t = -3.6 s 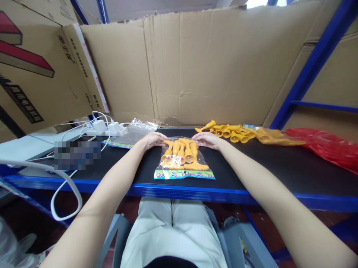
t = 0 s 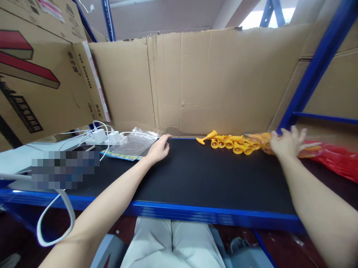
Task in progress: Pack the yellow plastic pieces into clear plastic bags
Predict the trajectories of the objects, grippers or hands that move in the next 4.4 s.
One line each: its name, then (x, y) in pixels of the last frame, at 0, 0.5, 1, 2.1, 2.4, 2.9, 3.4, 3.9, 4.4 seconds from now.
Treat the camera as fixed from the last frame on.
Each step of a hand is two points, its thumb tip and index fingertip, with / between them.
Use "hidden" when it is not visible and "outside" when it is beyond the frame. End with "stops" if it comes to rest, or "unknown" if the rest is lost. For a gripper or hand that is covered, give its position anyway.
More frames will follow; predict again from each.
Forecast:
clear bag with colorful header: (131, 145) (131, 145) (130, 144) (171, 141) (174, 146) stops
left hand: (168, 145)/(173, 138) (164, 144)/(168, 139) (149, 150)/(148, 145) (167, 151)/(174, 148) (167, 155)/(176, 153) stops
right hand: (274, 133)/(279, 129) (265, 147)/(266, 141) (223, 140)/(222, 133) (217, 147)/(211, 143) (217, 147)/(211, 143) (208, 140)/(201, 137) (208, 140)/(203, 140) (206, 138)/(204, 139) (207, 136)/(203, 135)

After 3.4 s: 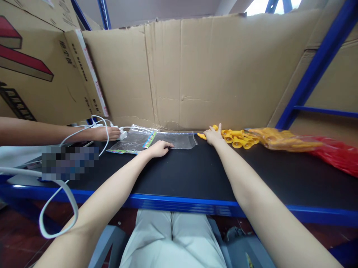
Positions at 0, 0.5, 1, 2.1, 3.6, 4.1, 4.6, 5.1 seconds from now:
left hand: (165, 149)/(175, 147) (165, 149)/(174, 147) (165, 149)/(174, 148) (165, 150)/(174, 147) (176, 151)/(174, 142) unknown
right hand: (208, 135)/(203, 135) (206, 132)/(204, 134) (207, 131)/(203, 130) (208, 139)/(200, 137) (207, 140)/(200, 138) (207, 140)/(200, 138) (207, 138)/(202, 137) (205, 130)/(202, 128)

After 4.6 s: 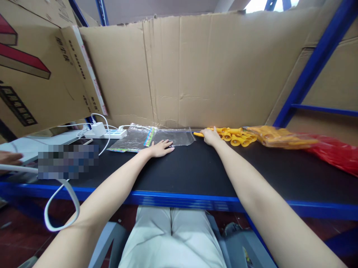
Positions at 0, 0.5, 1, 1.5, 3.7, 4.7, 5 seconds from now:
clear bag with colorful header: (170, 137) (170, 137) (170, 138) (170, 138) hidden (183, 140) (187, 140)
yellow plastic horn piece: (203, 135) (203, 126) (202, 117) (198, 143) (185, 142) (180, 142) (180, 140)
right hand: (206, 136)/(201, 136) (204, 129)/(201, 126) (200, 119)/(199, 119) (198, 146)/(196, 144) (196, 143)/(193, 141) (195, 146)/(189, 143) (197, 144)/(190, 140)

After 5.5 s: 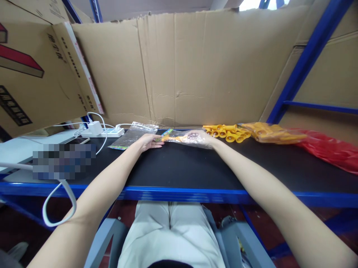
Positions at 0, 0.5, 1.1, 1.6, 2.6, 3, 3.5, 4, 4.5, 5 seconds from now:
clear bag with colorful header: (183, 138) (179, 139) (177, 140) (174, 138) (172, 138) (171, 138) (182, 143) (182, 144) (178, 141) (175, 139)
yellow plastic horn piece: (173, 138) (167, 142) (170, 144) (166, 144) stops
yellow plastic horn piece: hidden hidden (211, 127) (208, 127) (204, 128) (197, 135) (178, 138) (178, 138) (170, 135) (170, 135)
left hand: (162, 138)/(163, 137) (163, 139)/(165, 135) (163, 138)/(165, 132) (160, 143)/(168, 138) (157, 141)/(163, 137) (157, 140)/(163, 136) (165, 144)/(172, 135) (166, 144)/(174, 138) (162, 142)/(169, 139) (161, 142)/(168, 139)
right hand: (189, 141)/(184, 138) (185, 144)/(181, 140) (186, 145)/(181, 143) (200, 132)/(195, 133) (205, 131)/(209, 127) (204, 138)/(200, 132) (184, 143)/(183, 139) (183, 141)/(183, 136) (198, 134)/(194, 135) (210, 138)/(211, 136)

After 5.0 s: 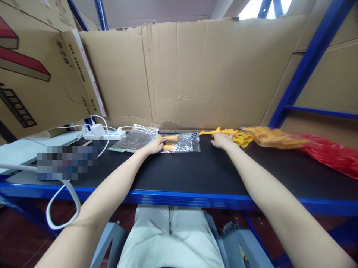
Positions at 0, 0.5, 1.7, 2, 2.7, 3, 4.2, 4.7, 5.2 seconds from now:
yellow plastic horn piece: hidden (207, 140) (204, 142) (195, 140) (194, 146) (193, 142) (185, 141) (180, 139) (178, 140)
yellow plastic horn piece: (210, 132) (201, 134) stops
left hand: (162, 145)/(169, 142) (162, 145)/(170, 142) (162, 145)/(169, 141) (162, 146)/(169, 140) (163, 146)/(169, 140) (165, 145)/(170, 140) (166, 146)/(170, 137) (166, 146)/(167, 133) (165, 143)/(166, 132)
right hand: (212, 141)/(212, 140) (210, 140)/(203, 137) (210, 145)/(208, 144) (197, 144)/(196, 143) (199, 148)/(200, 149) (197, 145)/(199, 147) (192, 143)/(191, 142) (190, 139)/(192, 136) (187, 141)/(190, 140)

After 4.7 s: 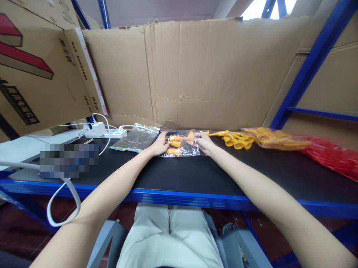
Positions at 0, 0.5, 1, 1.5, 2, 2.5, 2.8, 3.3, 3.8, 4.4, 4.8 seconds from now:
yellow plastic horn piece: (200, 133) (200, 133) (200, 133) (200, 133) (200, 133) (200, 135) (203, 133) (209, 141) (203, 145) (180, 143) (178, 142)
left hand: (167, 145)/(168, 132) (166, 142)/(167, 131) (165, 142)/(168, 140) (168, 144)/(170, 145) (167, 144)/(170, 144) (166, 143)/(169, 143) (166, 143)/(169, 143) (166, 143)/(169, 143) (166, 143)/(169, 143) (167, 138)/(169, 140) (166, 136)/(167, 138)
right hand: (191, 139)/(193, 136) (188, 141)/(191, 140) (186, 143)/(188, 141) (182, 147)/(179, 147) (197, 132)/(195, 134) (205, 139)/(204, 134) (206, 131)/(207, 126) (198, 142)/(199, 134) (203, 148)/(203, 145) (189, 147)/(187, 147) (189, 148)/(188, 147)

